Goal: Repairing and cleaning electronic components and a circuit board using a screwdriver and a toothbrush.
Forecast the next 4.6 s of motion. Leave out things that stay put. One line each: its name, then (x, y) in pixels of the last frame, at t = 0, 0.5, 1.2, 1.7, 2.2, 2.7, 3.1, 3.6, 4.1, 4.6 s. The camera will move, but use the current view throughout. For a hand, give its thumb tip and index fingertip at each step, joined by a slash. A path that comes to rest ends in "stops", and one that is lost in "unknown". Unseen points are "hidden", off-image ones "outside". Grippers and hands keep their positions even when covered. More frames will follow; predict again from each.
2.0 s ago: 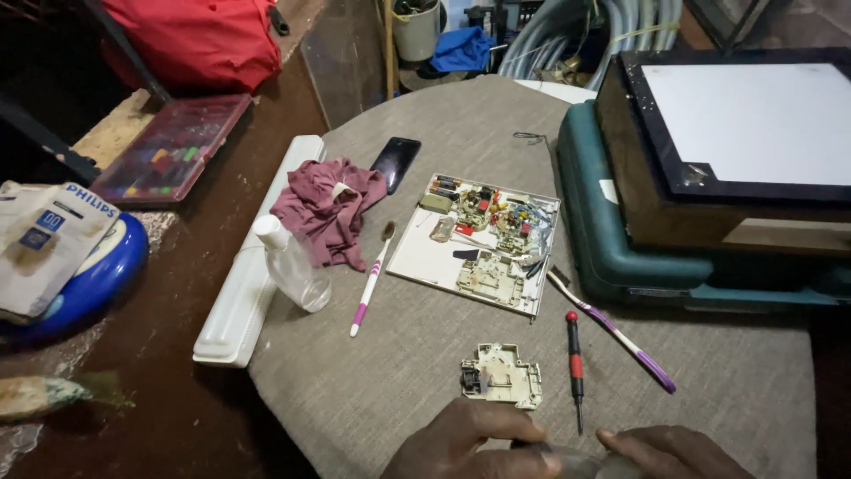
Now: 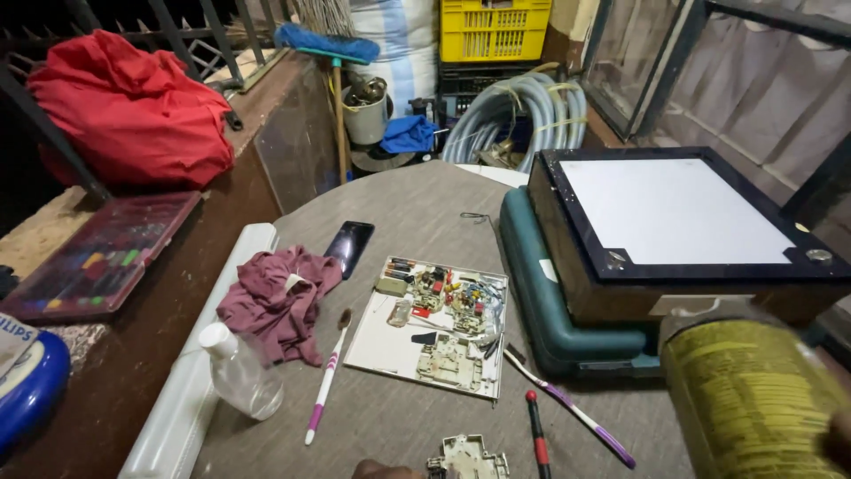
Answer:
clear bottle with yellow label: hidden hidden (601, 465) outside outside outside (492, 270) (446, 170) (432, 183) (433, 195)

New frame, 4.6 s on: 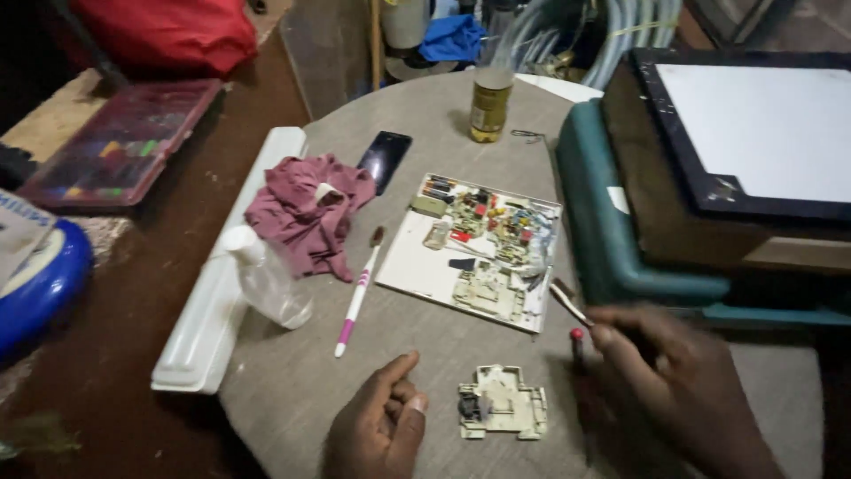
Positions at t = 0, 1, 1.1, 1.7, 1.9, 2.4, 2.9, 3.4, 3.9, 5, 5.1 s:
red and black screwdriver: (582, 379) (636, 391) (638, 391) (629, 399) (625, 402) stops
left hand: (415, 401)/(412, 356) (441, 403)/(442, 368) (442, 402)/(442, 368) (445, 403)/(444, 374) stops
right hand: (601, 339)/(588, 324) (639, 411)/(613, 374) (638, 412)/(612, 374) (601, 404)/(590, 383) (595, 408)/(587, 387) (594, 411)/(583, 393) stops

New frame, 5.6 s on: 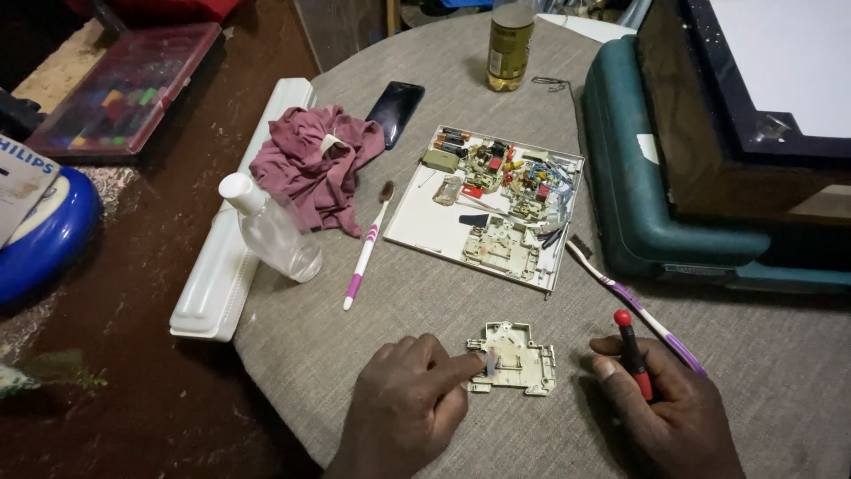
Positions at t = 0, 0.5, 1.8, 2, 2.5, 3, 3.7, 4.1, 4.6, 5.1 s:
left hand: (455, 386)/(486, 360) (449, 386)/(488, 361) (453, 374)/(474, 345) (445, 312)/(448, 295) (450, 190)/(437, 204) (445, 193)/(433, 193) (434, 183)/(441, 169) (433, 189)/(432, 183) (421, 184)/(426, 182) (433, 188)/(413, 185)

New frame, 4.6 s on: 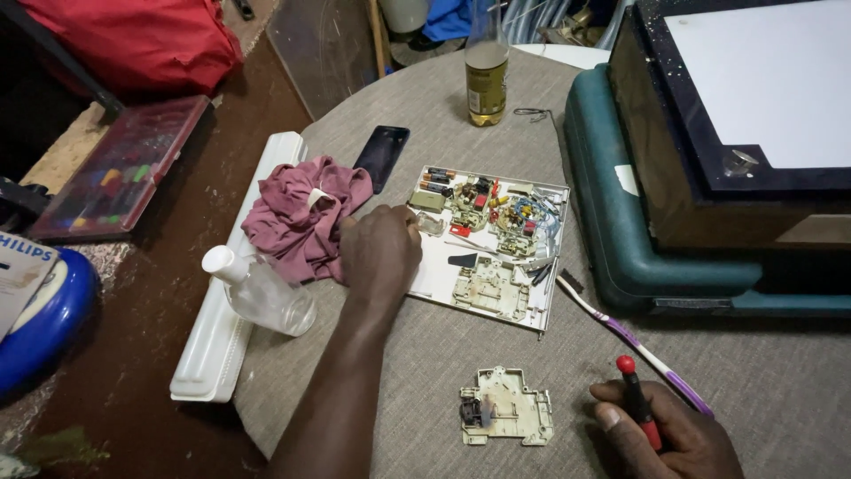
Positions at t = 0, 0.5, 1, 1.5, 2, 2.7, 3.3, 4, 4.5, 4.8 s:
left hand: (408, 229)/(414, 226) (419, 233)/(401, 231) (433, 230)/(435, 241) (414, 247)/(435, 227) (424, 236)/(416, 229) (412, 223)/(411, 221) (434, 226)/(416, 219) (412, 230)/(412, 225) (406, 233)/(407, 222) (413, 237)/(408, 224)

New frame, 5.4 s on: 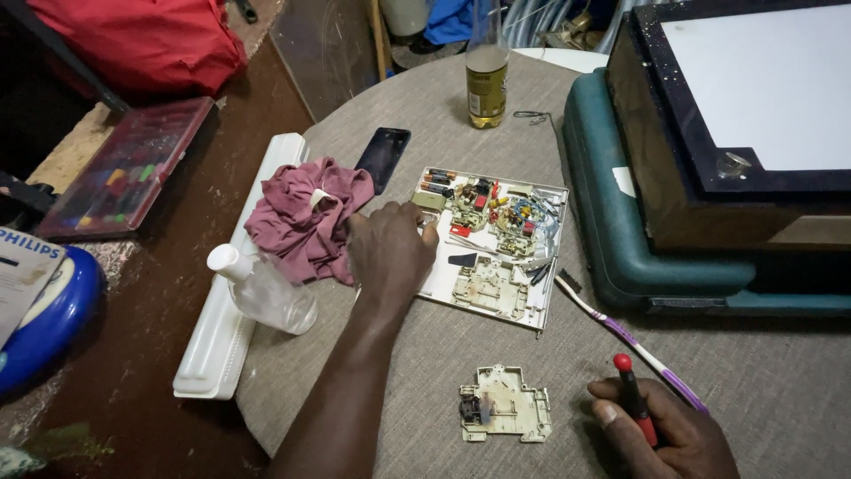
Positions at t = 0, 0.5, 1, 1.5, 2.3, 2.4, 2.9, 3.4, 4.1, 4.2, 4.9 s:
red and black screwdriver: (638, 407) (638, 406) (639, 406) (643, 405) (676, 388) (674, 382) (672, 400) (599, 444) (602, 462) (606, 461) (578, 437)
left hand: (433, 225)/(417, 221) (445, 215)/(423, 215) (419, 227)/(423, 223) (400, 218)/(411, 201) (484, 453)/(468, 391) (483, 455)/(474, 410) (490, 452)/(478, 411) (489, 448)/(477, 413) (490, 445)/(469, 390) (490, 443)/(469, 389) (490, 447)/(464, 368)
right hand: (600, 409)/(595, 392) (600, 407)/(594, 393) (603, 406)/(596, 393) (612, 407)/(599, 392) (662, 395)/(604, 403) (650, 399)/(612, 402) (637, 405)/(619, 396) (569, 449)/(570, 429) (555, 452)/(574, 445) (558, 448)/(573, 443) (567, 449)/(576, 426)

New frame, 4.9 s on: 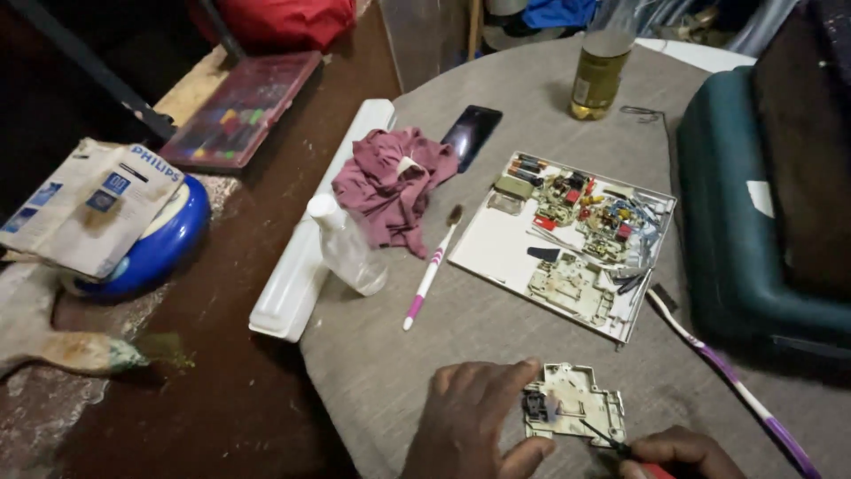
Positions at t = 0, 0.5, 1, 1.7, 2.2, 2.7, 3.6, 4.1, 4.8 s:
red and black screwdriver: (638, 462) (643, 466) (693, 478) (648, 476) (651, 471) (644, 469) (638, 477) (642, 478) outside
left hand: (545, 449)/(534, 363) (543, 449)/(530, 361) (546, 450)/(533, 366) (552, 440)/(546, 401) (548, 441)/(548, 408) (552, 438)/(549, 398) (548, 438)/(542, 414) stops
right hand: (622, 471)/(637, 451) (614, 466)/(628, 459) (644, 455)/(655, 446) (620, 458)/(614, 447) (616, 451)/(611, 448) (609, 455)/(614, 439) (604, 461)/(608, 458) (606, 462)/(614, 457) (645, 463)/(656, 471)

